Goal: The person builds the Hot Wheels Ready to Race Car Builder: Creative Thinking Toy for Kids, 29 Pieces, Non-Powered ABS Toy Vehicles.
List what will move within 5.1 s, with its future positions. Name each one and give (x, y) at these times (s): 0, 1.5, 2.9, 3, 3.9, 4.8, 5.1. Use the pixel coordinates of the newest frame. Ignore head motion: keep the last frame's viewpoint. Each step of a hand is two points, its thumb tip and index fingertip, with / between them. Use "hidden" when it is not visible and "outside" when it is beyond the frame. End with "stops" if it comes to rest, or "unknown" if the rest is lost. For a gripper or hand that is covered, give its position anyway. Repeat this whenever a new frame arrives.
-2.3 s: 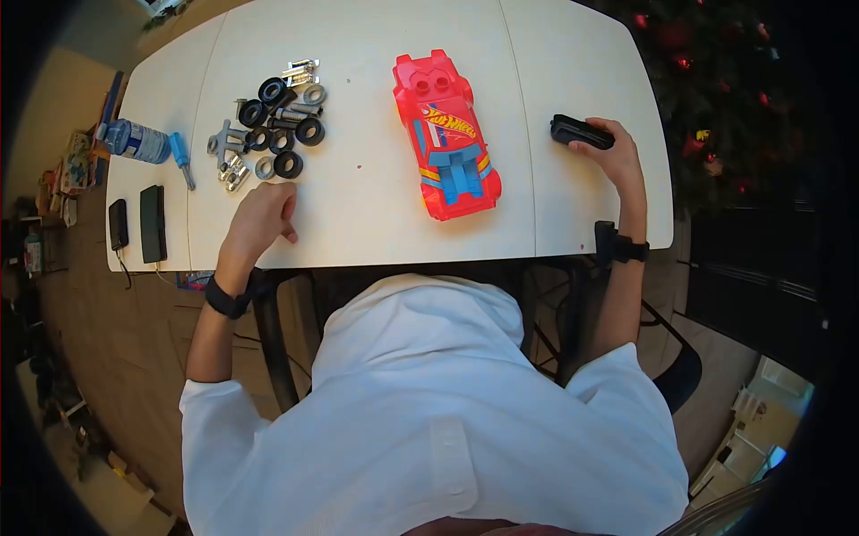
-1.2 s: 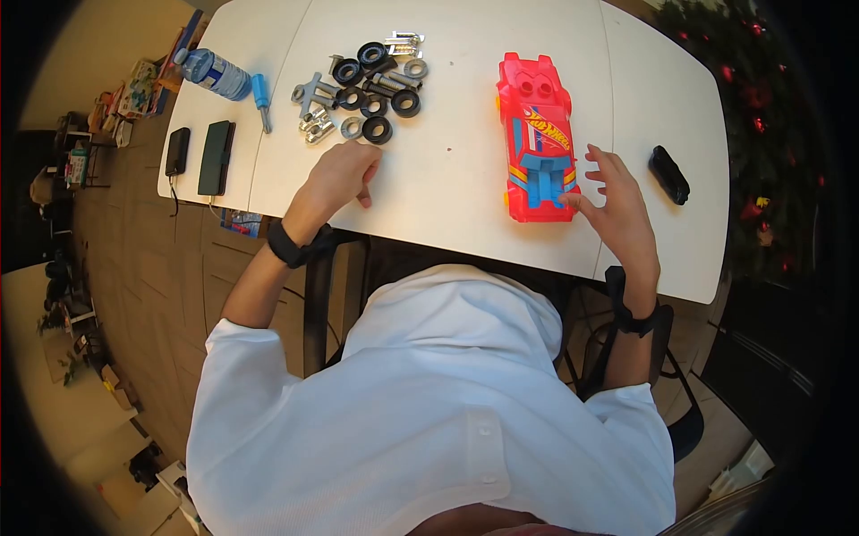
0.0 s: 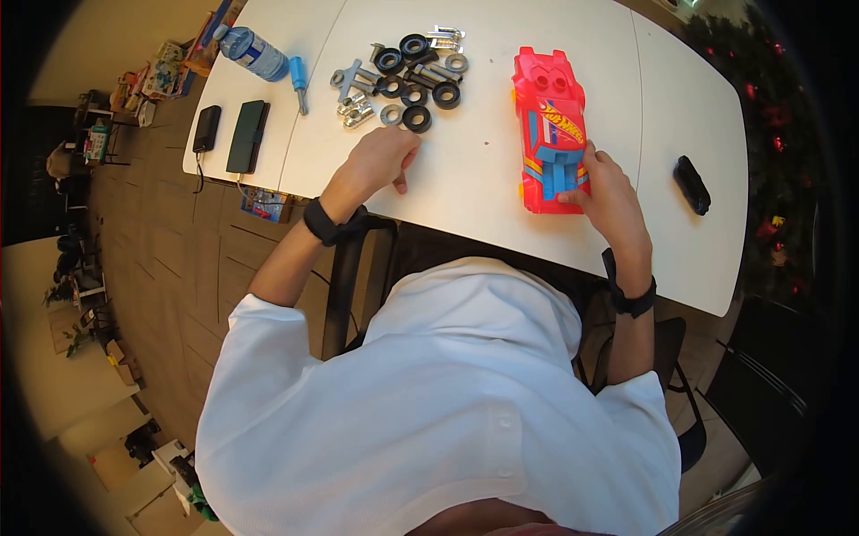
red toy car body: (552, 131) (545, 129) (548, 135) (549, 136) (548, 135) (531, 137) (534, 139)
chrome exhaust pipe piece: (447, 39) (447, 39) (454, 38) (455, 36) (492, 54) (587, 168) (588, 169)
left hand: (401, 163)/(397, 163) (358, 81)/(350, 75) (466, 41)/(447, 17) (464, 49)/(450, 26) (481, 45)/(491, 40) (580, 162)/(593, 156) (561, 159)/(585, 130)
right hand: (562, 193)/(587, 146) (558, 191)/(580, 147) (561, 200)/(589, 153) (563, 200)/(590, 154) (565, 202)/(591, 160) (598, 187)/(608, 161) (597, 173)/(604, 165)

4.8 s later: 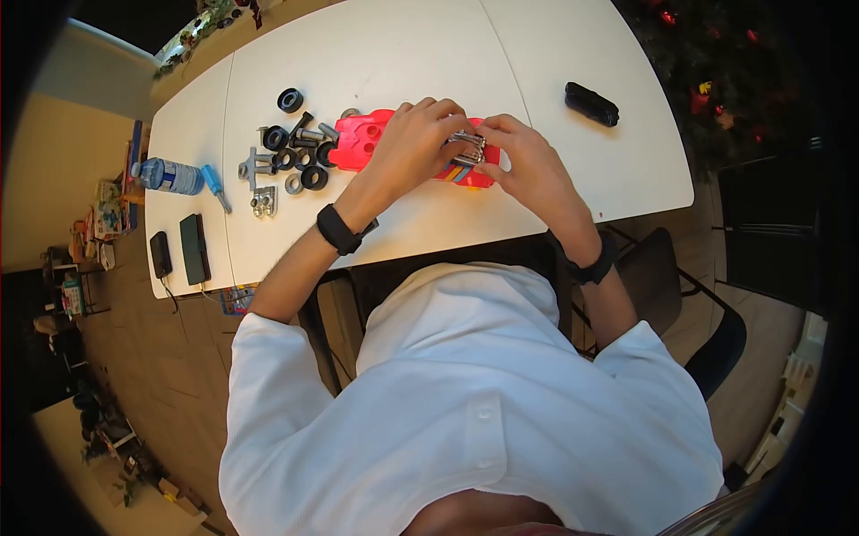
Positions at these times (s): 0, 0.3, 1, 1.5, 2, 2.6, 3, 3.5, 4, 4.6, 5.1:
red toy car body: (413, 146) (420, 146) (417, 149) (418, 146) (420, 148) (425, 154) (433, 162) stops
chrome exhaust pipe piece: (466, 147) (471, 147) (471, 145) (472, 147) (475, 147) (475, 150) (483, 165) (478, 161) stops
chrome engine block with two holes: (263, 202) (263, 202) (263, 202) (263, 202) (263, 202) (263, 202) (263, 202) (263, 202) (256, 210) (338, 169) (388, 169)
left hand: (458, 146)/(467, 135) (438, 152)/(445, 117) (424, 174)/(421, 116) (423, 170)/(421, 114) (428, 172)/(425, 116) (429, 174)/(429, 117) (422, 183)/(432, 129) (256, 190)/(265, 173) (259, 219)/(267, 195) (324, 178)/(347, 144) (385, 179)/(400, 140)
right hand: (482, 159)/(479, 131) (480, 147)/(482, 136) (476, 147)/(482, 137) (477, 142)/(485, 136) (483, 145)/(480, 133) (480, 157)/(483, 135) (489, 183)/(476, 131) (492, 184)/(472, 128) (489, 180)/(471, 130) stops

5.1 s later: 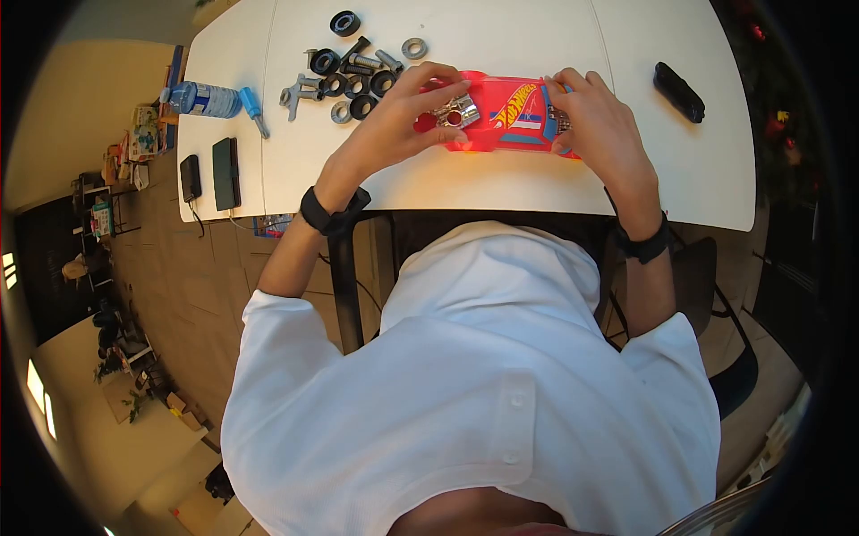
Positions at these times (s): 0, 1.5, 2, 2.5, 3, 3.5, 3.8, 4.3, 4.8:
gray plastic bolt: (310, 95) (396, 92) (460, 91) stops
gray plastic bolt: (310, 83) (310, 83) (310, 83) (310, 83) (310, 83) (310, 83) (309, 83) (393, 89) (456, 104)
left hand: (451, 124)/(475, 82) (391, 94)/(386, 70) (450, 97)/(473, 88) (479, 113)/(489, 102) (459, 97)/(465, 83) (396, 67)/(414, 52) (305, 88)/(310, 74) (374, 90)/(375, 67) (447, 114)/(454, 87)

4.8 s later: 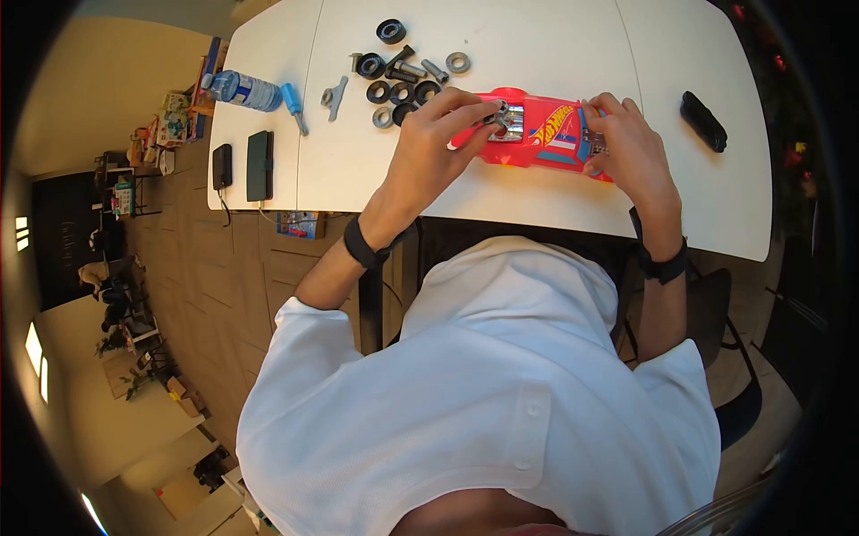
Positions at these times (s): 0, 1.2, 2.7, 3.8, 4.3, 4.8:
chrome exhaust pipe piece: (596, 143) (596, 143) (596, 143) hidden (578, 163) (566, 166)
chrome engine block with two holes: (507, 122) (507, 122) (507, 122) (505, 104) (512, 84) (516, 79)
gray plastic bolt: (505, 106) (505, 106) (505, 106) (505, 89) (523, 70) (524, 68)
gray plastic bolt: (499, 119) (500, 125) (498, 125) (498, 103) (513, 75) (514, 71)
black wheel with inner hub: (370, 66) (370, 66) (371, 62) (369, 60) (460, 121) (479, 105)
left hand: (492, 128)/(501, 102) (500, 129)/(511, 118) (373, 67)/(369, 60) (380, 66)/(369, 49) (464, 135)/(454, 96) (485, 116)/(459, 85)
right hand: (600, 165)/(590, 109) (598, 163)/(592, 111) (594, 167)/(590, 111) (590, 176)/(594, 105) (558, 192)/(591, 175) (535, 196)/(578, 178)

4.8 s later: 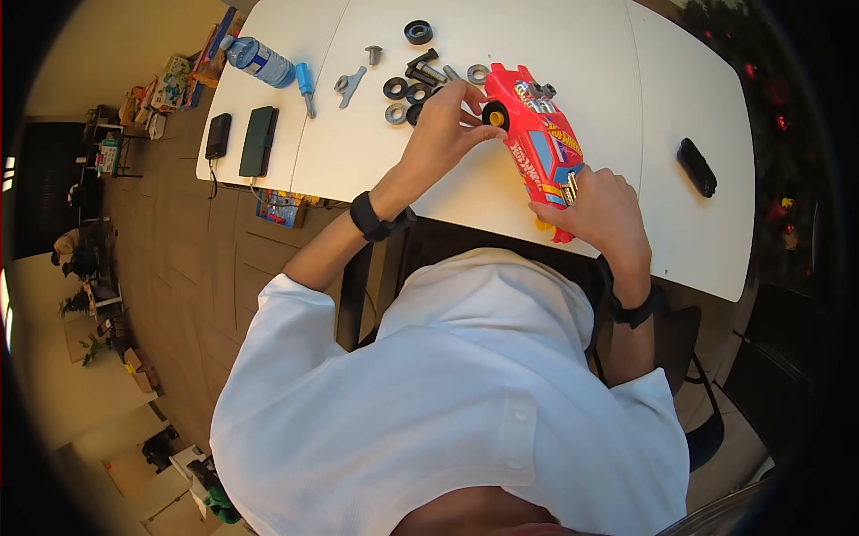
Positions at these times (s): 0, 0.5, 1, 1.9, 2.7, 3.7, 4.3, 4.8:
red toy car body: (540, 145) (547, 142) (555, 150) (547, 151) (552, 161) (539, 166) (532, 165) (530, 165)
chrome exhaust pipe piece: (570, 186) (568, 192) (564, 197) (549, 199) (545, 210) (533, 218) (526, 216) (520, 215)
chrome engine block with two holes: (537, 99) (540, 103) (550, 102) (547, 102) (560, 114) (550, 119) (544, 118) (542, 119)
gray plastic bolt: (548, 90) (551, 94) (559, 94) (556, 95) (570, 107) (562, 114) (556, 113) (553, 114)
gray plastic bolt: (536, 91) (533, 95) (540, 94) (536, 93) (550, 103) (543, 109) (537, 110) (534, 109)
black wheel with inner hub: (495, 117) (500, 123) (506, 118) (502, 106) (511, 110) (496, 119) (502, 117) hidden
black wheel with inner hub: (419, 32) (420, 31) (502, 71) (587, 112) (587, 130) (578, 136) hidden hidden
left hand: (502, 128)/(482, 94) (425, 40)/(423, 20) (501, 87)/(516, 54) (511, 122)/(510, 91) (516, 122)/(519, 97) (494, 134)/(504, 105) (490, 119)/(505, 101) (438, 70)/(443, 59)
right hand: (536, 210)/(577, 199) (535, 207)/(572, 195) (574, 136)/(610, 120) (588, 118)/(593, 109) (583, 118)/(585, 110) (576, 123)/(570, 118) (572, 123)/(577, 113) (584, 128)/(587, 114)

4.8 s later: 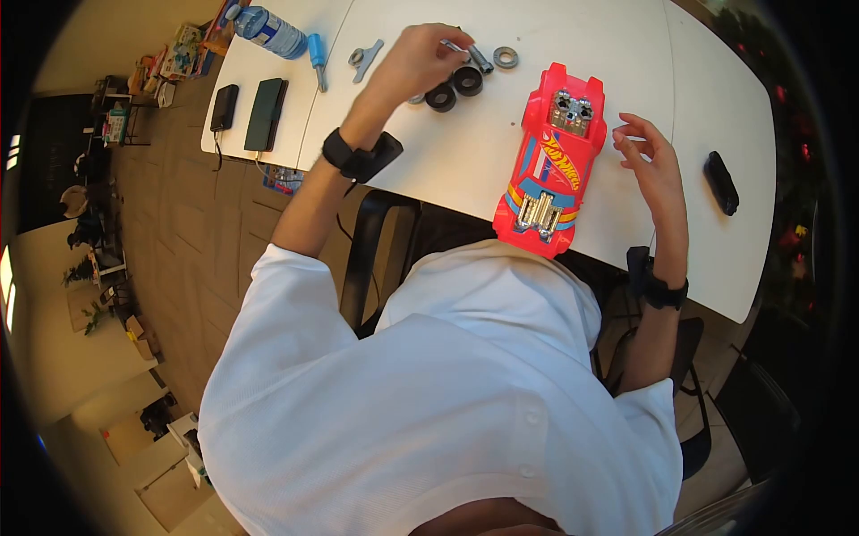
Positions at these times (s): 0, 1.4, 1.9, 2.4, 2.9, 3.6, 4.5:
black tire ring: hidden (417, 58) (480, 78) (562, 115) (507, 98) (519, 101) (514, 106)
black tire ring: (439, 72) (439, 72) (441, 70) (597, 133) (610, 144) (605, 137) (604, 145)
left hand: (462, 50)/(468, 38) (431, 63)/(429, 47) (443, 69)/(419, 64) (602, 131)/(594, 113) (517, 109)/(524, 75) (523, 113)/(526, 86) (521, 113)/(532, 93)
right hand: (614, 128)/(618, 113) (649, 154)/(643, 139) (641, 161)/(633, 147) (591, 154)/(606, 115) (609, 151)/(613, 129) (605, 148)/(611, 127) (607, 158)/(610, 137)

